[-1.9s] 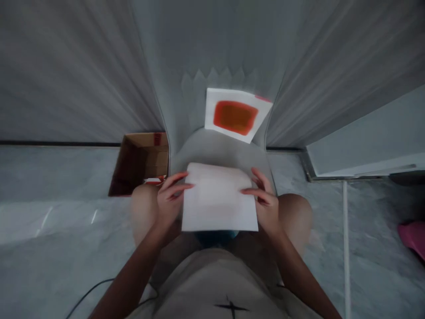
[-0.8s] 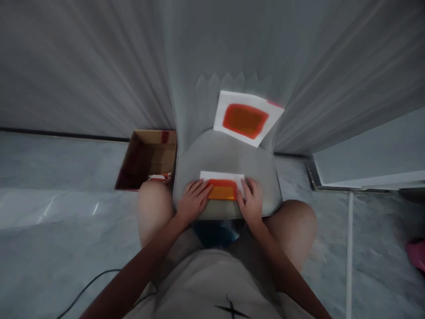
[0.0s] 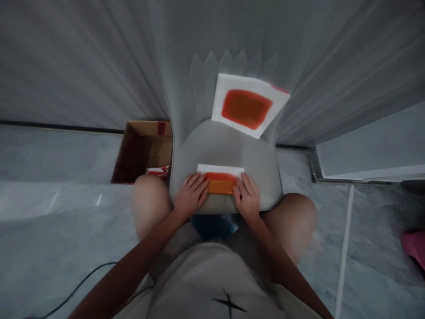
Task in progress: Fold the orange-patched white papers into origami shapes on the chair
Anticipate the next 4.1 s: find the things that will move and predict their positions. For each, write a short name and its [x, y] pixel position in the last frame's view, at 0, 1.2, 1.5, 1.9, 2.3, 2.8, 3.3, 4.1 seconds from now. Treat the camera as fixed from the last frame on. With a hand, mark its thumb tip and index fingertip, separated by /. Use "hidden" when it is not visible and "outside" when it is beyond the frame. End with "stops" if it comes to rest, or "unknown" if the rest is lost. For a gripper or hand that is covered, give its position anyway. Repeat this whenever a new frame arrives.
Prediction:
left hand: [206, 189]/[212, 179] [206, 189]/[212, 178] [206, 189]/[211, 178] [205, 189]/[210, 175] [205, 190]/[207, 174] [205, 190]/[208, 174] [205, 190]/[207, 174] [236, 214]/[239, 194]
right hand: [235, 187]/[234, 177] [235, 187]/[234, 176] [235, 187]/[234, 176] [235, 187]/[234, 176] [237, 191]/[241, 176] [208, 199]/[213, 180] [232, 208]/[239, 191] [232, 207]/[237, 190]

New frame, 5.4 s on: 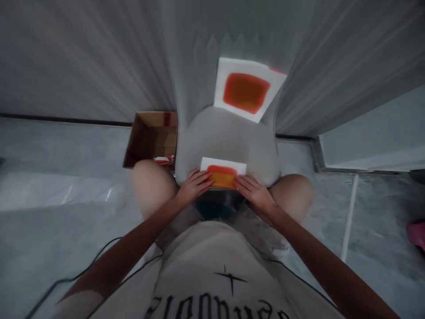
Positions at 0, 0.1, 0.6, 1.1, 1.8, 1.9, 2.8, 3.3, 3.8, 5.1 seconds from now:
white paper sheet with orange patch: [223, 174] [224, 173] [224, 169] [224, 164] stops
left hand: [208, 187]/[215, 182] [209, 186]/[215, 180] [209, 177]/[214, 175] [217, 173]/[225, 169] [221, 172]/[224, 159] [222, 171]/[223, 158] [220, 167]/[217, 151] [220, 167]/[215, 150] [220, 167]/[209, 149] [229, 182]/[235, 167]
right hand: [241, 189]/[232, 183] [241, 187]/[233, 181] [241, 180]/[236, 179] [240, 163]/[241, 164] [230, 173]/[233, 161] [230, 173]/[233, 161] [230, 174]/[233, 161] [228, 175]/[234, 160] [235, 173]/[241, 159] [235, 181]/[243, 167]

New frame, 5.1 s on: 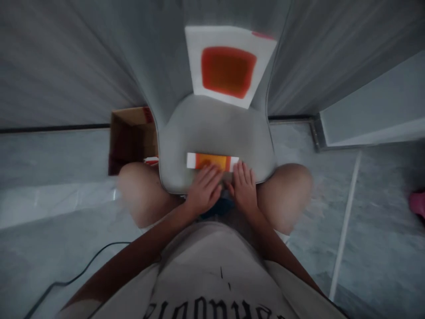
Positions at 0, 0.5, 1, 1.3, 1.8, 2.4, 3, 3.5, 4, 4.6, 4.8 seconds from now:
white paper sheet with orange patch: [212, 162] [214, 162] [213, 163] [213, 163] [214, 163] [213, 162] [214, 163] [214, 164] [214, 163] [207, 165] [204, 164]
left hand: [218, 185]/[223, 168] [195, 180]/[194, 162] [196, 180]/[194, 162] [195, 180]/[193, 162] [196, 179]/[192, 160] [230, 190]/[233, 172] [199, 183]/[198, 166] [198, 183]/[198, 167] [199, 182]/[198, 166] [198, 167]/[187, 152] [192, 171]/[179, 152]
right hand: [227, 181]/[235, 163] [226, 182]/[235, 164] [209, 183]/[211, 165] [214, 182]/[215, 167] [232, 181]/[235, 167] [232, 182]/[235, 168] [231, 182]/[237, 167] [196, 184]/[198, 167] [235, 184]/[238, 170] [230, 167]/[232, 164] [231, 171]/[229, 171]

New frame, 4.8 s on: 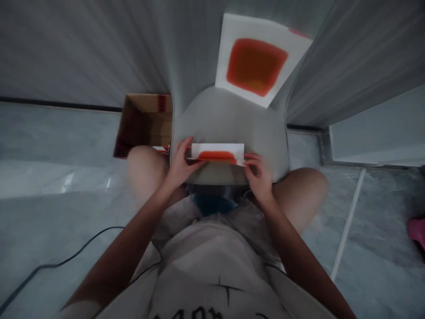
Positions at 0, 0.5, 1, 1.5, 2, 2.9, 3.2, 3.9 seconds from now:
white paper sheet with orange patch: [217, 154] [214, 160] [221, 143] [220, 142] [221, 146] [222, 149] [223, 149] [222, 144]
left hand: [204, 160]/[194, 139] [196, 167]/[202, 162] [205, 152]/[210, 144] [204, 151]/[208, 148] [205, 154]/[208, 154] [208, 157]/[211, 157] [206, 157]/[210, 157] [207, 158]/[212, 147]
right hand: [245, 164]/[242, 165] [238, 174]/[231, 170] [247, 155]/[239, 149] [242, 155]/[238, 151] [240, 159]/[238, 156] [242, 163]/[239, 159] [245, 162]/[241, 159] [243, 158]/[238, 151]

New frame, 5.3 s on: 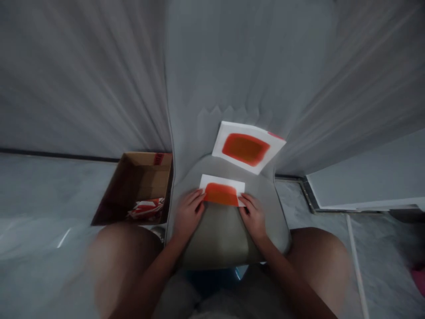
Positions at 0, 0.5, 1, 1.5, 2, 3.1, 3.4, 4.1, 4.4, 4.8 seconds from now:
white paper sheet with orange patch: [222, 191] [222, 192] [223, 194] [224, 195] [225, 200] [227, 203] [226, 204] [227, 204] stops
left hand: [202, 202]/[208, 193] [205, 202]/[210, 197] [208, 203]/[211, 198] [210, 207]/[211, 192] [211, 212]/[213, 203] [210, 207]/[214, 201] [219, 223]/[230, 216] [221, 224]/[227, 213] [222, 224]/[226, 211] [219, 229]/[219, 209]
right hand: [241, 205]/[236, 198] [241, 205]/[235, 198] [239, 208]/[235, 205] [242, 211]/[243, 192] [245, 209]/[238, 200] [244, 207]/[240, 205] [243, 205]/[240, 201] [233, 221]/[232, 207] [230, 224]/[232, 207] [238, 233]/[243, 211]

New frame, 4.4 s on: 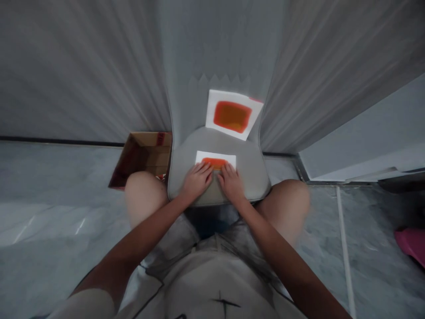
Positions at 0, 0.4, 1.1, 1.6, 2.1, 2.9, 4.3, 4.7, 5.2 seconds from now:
left hand: [212, 175]/[215, 167] [209, 177]/[208, 164] [207, 178]/[205, 164] [208, 177]/[204, 163] [222, 184]/[224, 172] [200, 176]/[197, 163] [205, 177]/[200, 164] [209, 171]/[195, 160] [223, 175]/[219, 159]
right hand: [218, 175]/[220, 165] [224, 180]/[229, 166] [213, 178]/[217, 169] [225, 179]/[233, 170] [227, 179]/[233, 170] [226, 180]/[233, 170] [210, 178]/[216, 169] [218, 170]/[217, 167] [229, 166]/[229, 160]

